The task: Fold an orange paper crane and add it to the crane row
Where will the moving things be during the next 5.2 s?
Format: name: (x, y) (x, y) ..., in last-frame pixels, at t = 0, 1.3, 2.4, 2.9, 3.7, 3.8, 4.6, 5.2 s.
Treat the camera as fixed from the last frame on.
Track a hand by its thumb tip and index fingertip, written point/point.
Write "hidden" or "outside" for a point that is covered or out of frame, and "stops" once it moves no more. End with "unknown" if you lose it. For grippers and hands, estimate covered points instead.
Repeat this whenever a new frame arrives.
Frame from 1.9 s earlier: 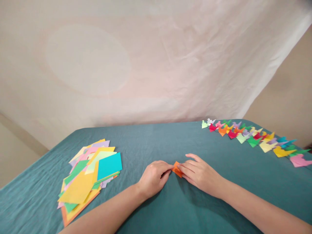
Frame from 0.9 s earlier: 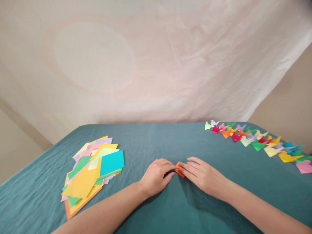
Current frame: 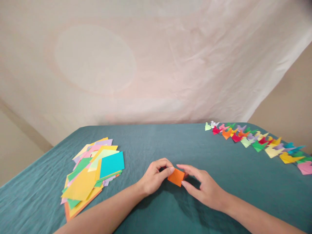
folded orange origami paper: (176, 176) (179, 172) (179, 167) stops
left hand: (174, 168)/(174, 175) (175, 174)/(180, 176) (177, 176)/(178, 171) (176, 171)/(176, 173) (178, 173)/(179, 175) (178, 173)/(179, 174) (179, 169)/(177, 171) (179, 169)/(177, 171)
right hand: (186, 182)/(179, 168) (187, 176)/(182, 177) (186, 171)/(186, 176) (185, 174)/(183, 176) (185, 170)/(186, 172) stops

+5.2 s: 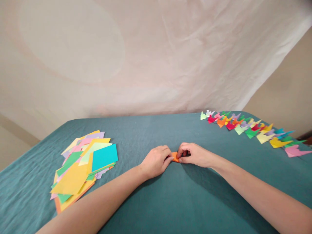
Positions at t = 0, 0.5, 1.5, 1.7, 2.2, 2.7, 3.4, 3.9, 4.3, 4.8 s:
left hand: (173, 158)/(171, 161) (173, 158)/(170, 161) (173, 157)/(172, 160) (173, 157)/(172, 159) (173, 156)/(174, 157) (181, 187)/(177, 163) stops
right hand: (180, 161)/(179, 160) (180, 161)/(179, 160) (182, 161)/(176, 160) (184, 161)/(175, 162) (187, 163)/(174, 161) stops

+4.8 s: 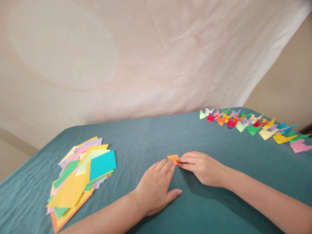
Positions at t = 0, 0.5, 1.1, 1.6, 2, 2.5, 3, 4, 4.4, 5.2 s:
left hand: (183, 191)/(178, 165) (183, 192)/(178, 166) (183, 191)/(179, 166) (182, 191)/(178, 166) (183, 190)/(179, 165) (182, 191)/(179, 165) (180, 189)/(177, 165) (172, 181)/(172, 165) (170, 176)/(172, 165) (171, 176)/(172, 164)

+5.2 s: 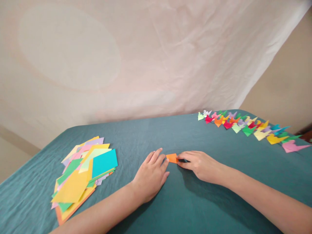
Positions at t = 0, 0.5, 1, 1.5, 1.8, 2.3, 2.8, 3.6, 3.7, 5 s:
left hand: (169, 173)/(171, 161) (172, 173)/(172, 159) (168, 166)/(172, 160) (168, 167)/(171, 160) (167, 167)/(171, 159) (167, 168)/(170, 155) (169, 171)/(173, 165) (171, 174)/(174, 163) (171, 174)/(174, 163) (171, 179)/(177, 166)
right hand: (185, 166)/(176, 165) (184, 166)/(176, 166) (188, 158)/(178, 162) (183, 163)/(175, 167) (182, 157)/(172, 154) (173, 160)/(171, 156) (175, 157)/(177, 157) (181, 163)/(177, 165) (181, 163)/(177, 165) (177, 158)/(180, 162)

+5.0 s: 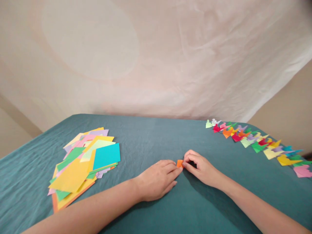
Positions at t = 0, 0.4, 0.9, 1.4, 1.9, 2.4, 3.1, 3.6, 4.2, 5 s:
left hand: (177, 184)/(184, 172) (180, 191)/(183, 173) (180, 191)/(185, 172) (180, 191)/(184, 170) (180, 190)/(184, 170) (180, 190)/(183, 170) (181, 189)/(183, 170) stops
right hand: (184, 163)/(186, 168) (184, 163)/(186, 167) (184, 163)/(186, 167) (184, 163)/(186, 167) (184, 163)/(186, 167) (184, 164)/(186, 167) (184, 163)/(185, 165) (193, 173)/(181, 166) (193, 174)/(182, 168) (196, 174)/(183, 169)

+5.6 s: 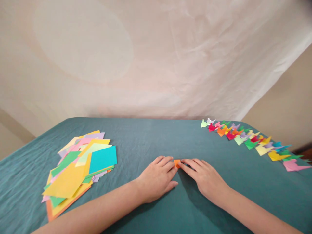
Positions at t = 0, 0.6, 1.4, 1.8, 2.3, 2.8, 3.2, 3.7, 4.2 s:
left hand: (178, 186)/(179, 171) (167, 175)/(178, 167) (170, 178)/(179, 170) (170, 179)/(179, 169) (173, 182)/(179, 171) (173, 186)/(176, 176) (170, 180)/(175, 175) (175, 184)/(181, 168) (175, 183)/(180, 169)

